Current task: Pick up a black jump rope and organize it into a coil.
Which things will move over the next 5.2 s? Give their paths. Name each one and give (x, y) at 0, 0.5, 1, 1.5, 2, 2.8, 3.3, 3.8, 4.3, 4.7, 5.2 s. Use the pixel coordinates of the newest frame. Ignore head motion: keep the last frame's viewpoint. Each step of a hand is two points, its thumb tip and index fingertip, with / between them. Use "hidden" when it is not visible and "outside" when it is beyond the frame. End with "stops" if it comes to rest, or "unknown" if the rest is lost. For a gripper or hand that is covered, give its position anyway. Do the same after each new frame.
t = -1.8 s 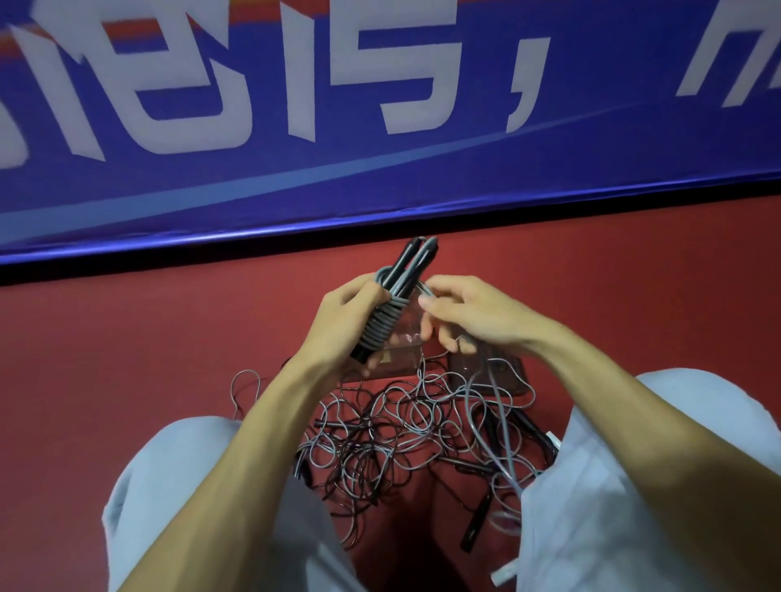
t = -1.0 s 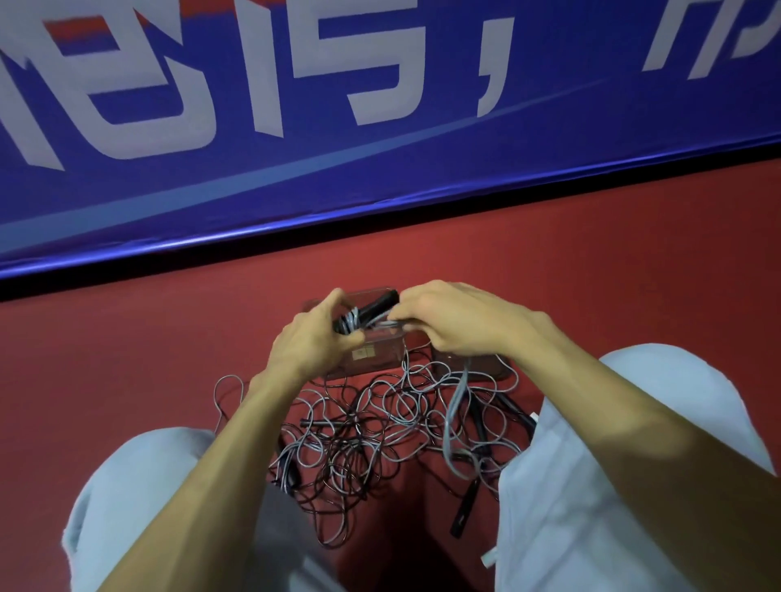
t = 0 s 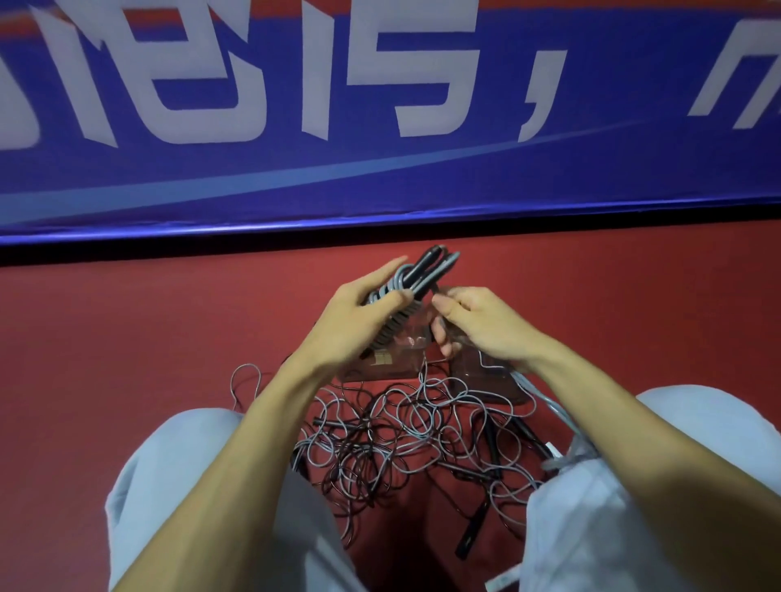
black-handled jump rope with gray cord: (400, 293) (388, 295) (429, 360) (440, 346) (404, 313) (378, 299) (434, 359) (432, 329) (403, 316) (392, 301) (389, 333)
left hand: (407, 292)/(418, 256) (398, 286)/(402, 280) (438, 377)/(436, 351) (461, 364)/(434, 349) (407, 291)/(415, 254) (380, 305)/(371, 281) (452, 386)/(442, 354) (457, 345)/(450, 329) (411, 289)/(423, 272) (408, 282)/(395, 267) (404, 300)/(416, 310)
right hand: (430, 298)/(426, 323) (441, 341)/(448, 348) (436, 347)/(434, 344) (439, 309)/(441, 318) (435, 300)/(421, 300) (440, 360)/(426, 356) (446, 308)/(427, 308) (456, 299)/(451, 307) (453, 301)/(461, 332) (429, 345)/(426, 350) (440, 303)/(417, 288)

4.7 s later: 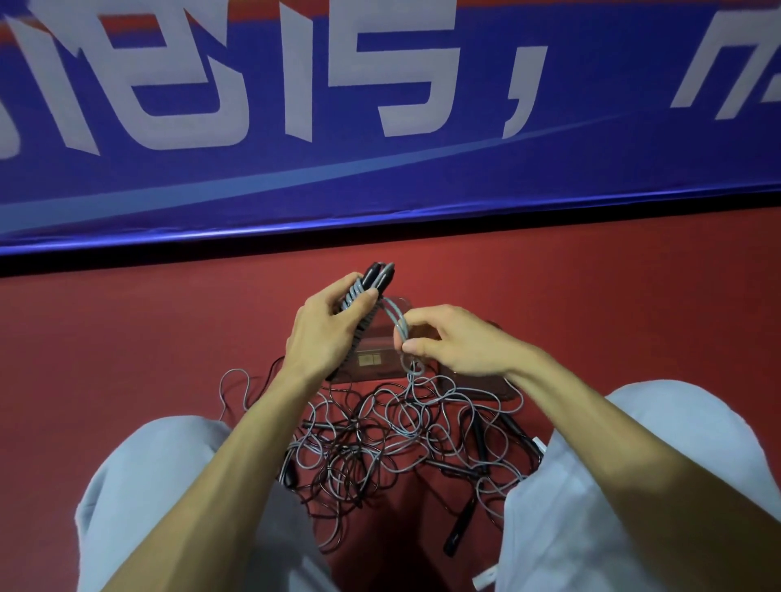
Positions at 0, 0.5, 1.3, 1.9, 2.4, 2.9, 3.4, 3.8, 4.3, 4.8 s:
black-handled jump rope with gray cord: (364, 303) (361, 335) (373, 338) (373, 329) (379, 314) (375, 331) (383, 322) (390, 332) (389, 346) (468, 320)
left hand: (377, 284)/(367, 268) (376, 302)/(388, 311) (386, 306)/(396, 304) (389, 290)/(400, 291) (394, 297)/(389, 284) (391, 285)/(402, 303) (400, 318)/(388, 296) (403, 335)/(400, 325) (393, 310)/(406, 314) (454, 299)/(473, 295)
right hand: (402, 345)/(397, 351) (410, 304)/(386, 289) (419, 265)/(414, 299) (413, 289)/(416, 286) (415, 290)/(427, 296) (413, 285)/(425, 295) (408, 294)/(405, 291) (449, 270)/(452, 277) (455, 265)/(457, 265) (457, 317)/(466, 310)

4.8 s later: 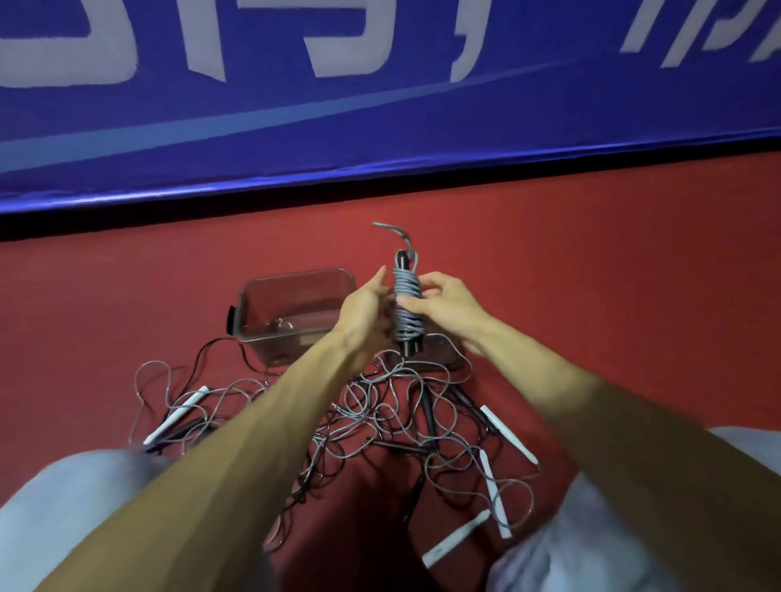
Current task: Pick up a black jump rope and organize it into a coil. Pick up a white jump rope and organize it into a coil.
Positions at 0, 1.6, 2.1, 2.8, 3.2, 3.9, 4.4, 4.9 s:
black-handled jump rope with gray cord: (408, 303) (473, 425) stops
white-handled jump rope with gray cord: (508, 433) (475, 399) (341, 285) (126, 262) (215, 291) (34, 294) (203, 290) (190, 316)
left hand: (390, 279)/(412, 274) (432, 371)/(444, 371) (357, 308)/(347, 302) (165, 241)/(208, 273) (251, 272)/(254, 320) (103, 235)/(107, 266) (261, 294)/(279, 279) (271, 274)/(276, 284)
right hand: (395, 299)/(406, 289) (469, 371)/(467, 376) (353, 255)/(351, 249) (262, 232)/(267, 282) (280, 215)/(292, 284) (304, 324)/(309, 334) (351, 221)/(331, 224) (384, 203)/(353, 212)

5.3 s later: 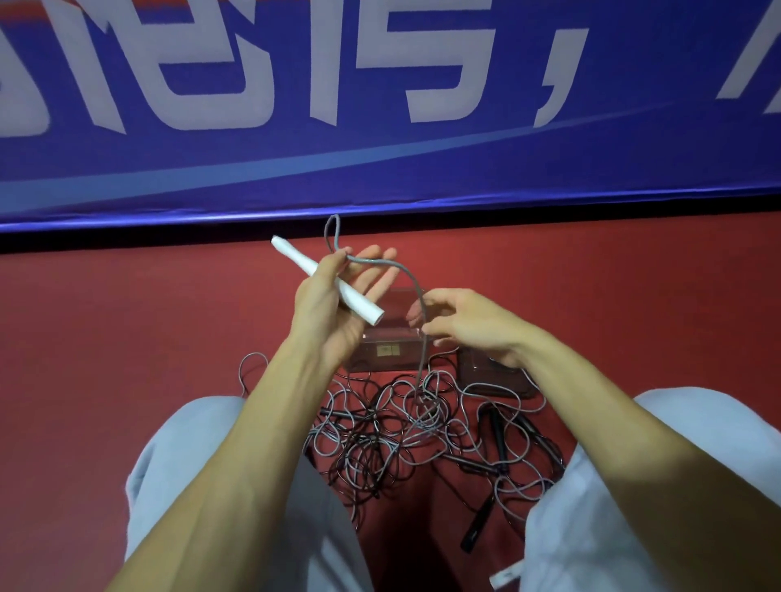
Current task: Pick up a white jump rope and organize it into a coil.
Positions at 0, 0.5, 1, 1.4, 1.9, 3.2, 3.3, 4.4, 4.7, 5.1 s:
white-handled jump rope with gray cord: (330, 281) (354, 284) (391, 294) (342, 279) (320, 278) (337, 282) (326, 280) (421, 300) (405, 288) (347, 276)
left hand: (355, 250)/(360, 251) (384, 281)/(394, 272) (423, 284)/(433, 295) (365, 244)/(371, 247) (338, 251)/(346, 244) (357, 246)/(361, 244) (345, 244)/(349, 238) (437, 325)/(450, 313) (438, 294)/(441, 299) (373, 237)/(383, 237)
right hand: (428, 331)/(406, 321) (459, 255)/(452, 245) (510, 231)/(507, 231) (459, 314)/(427, 293) (445, 286)/(437, 270) (423, 348)/(404, 332) (401, 358)/(398, 337) (503, 224)/(495, 224) (510, 218)/(499, 227) (448, 319)/(419, 300)

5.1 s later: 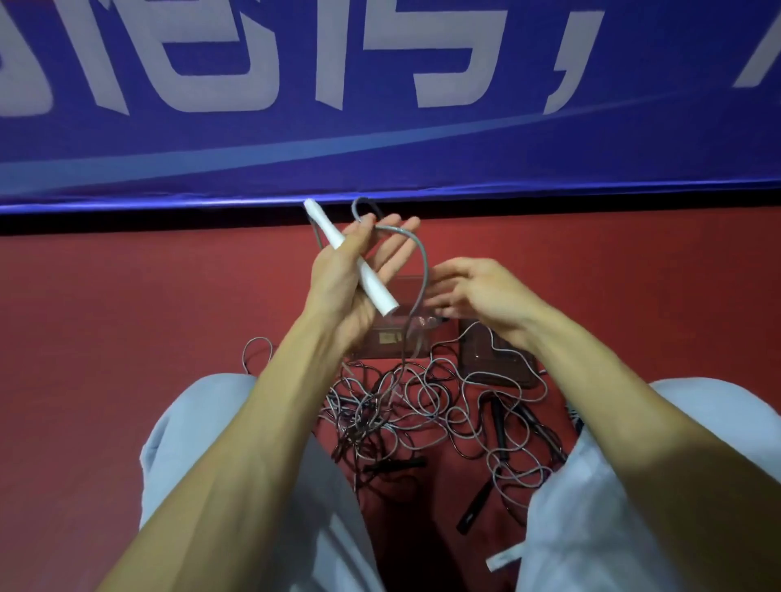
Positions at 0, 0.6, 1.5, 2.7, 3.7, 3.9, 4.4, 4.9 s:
white-handled jump rope with gray cord: (351, 259) (329, 252) (433, 286) (415, 277) (374, 271) (347, 259) (366, 268) (421, 284)
left hand: (378, 219)/(389, 220) (354, 219)/(350, 206) (454, 306)/(458, 312) (431, 308)/(449, 298) (404, 233)/(415, 233) (356, 209)/(371, 208) (392, 267)/(401, 260) (441, 305)/(449, 310)
right hand: (452, 304)/(423, 284) (403, 299)/(403, 303) (538, 213)/(533, 206) (487, 220)/(476, 214) (459, 267)/(439, 263) (420, 332)/(395, 319) (440, 264)/(431, 268) (530, 212)/(518, 213)

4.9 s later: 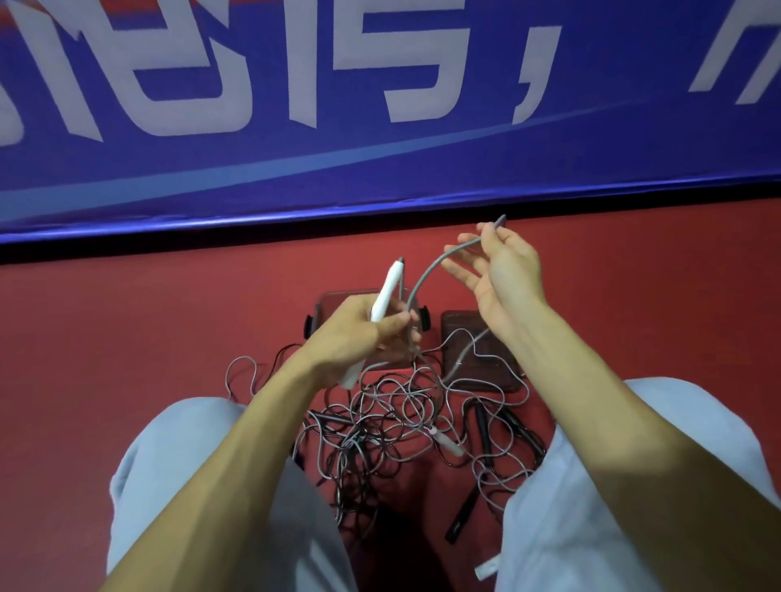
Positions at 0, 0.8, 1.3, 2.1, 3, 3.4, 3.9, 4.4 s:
white-handled jump rope with gray cord: (386, 299) (313, 284) (324, 293) (400, 324) (403, 305) (423, 277) (348, 237) (291, 236)
left hand: (407, 318)/(414, 323) (327, 244)/(340, 242) (345, 265)/(352, 263) (425, 302)/(421, 320) (388, 319)/(378, 323) (410, 305)/(407, 311) (366, 250)/(365, 282) (313, 231)/(322, 252)
right hand: (486, 225)/(474, 226) (386, 331)/(373, 336) (431, 274)/(415, 277) (471, 250)/(468, 240) (405, 270)/(427, 298) (462, 223)/(471, 254) (393, 293)/(404, 305) (367, 338)/(382, 357)

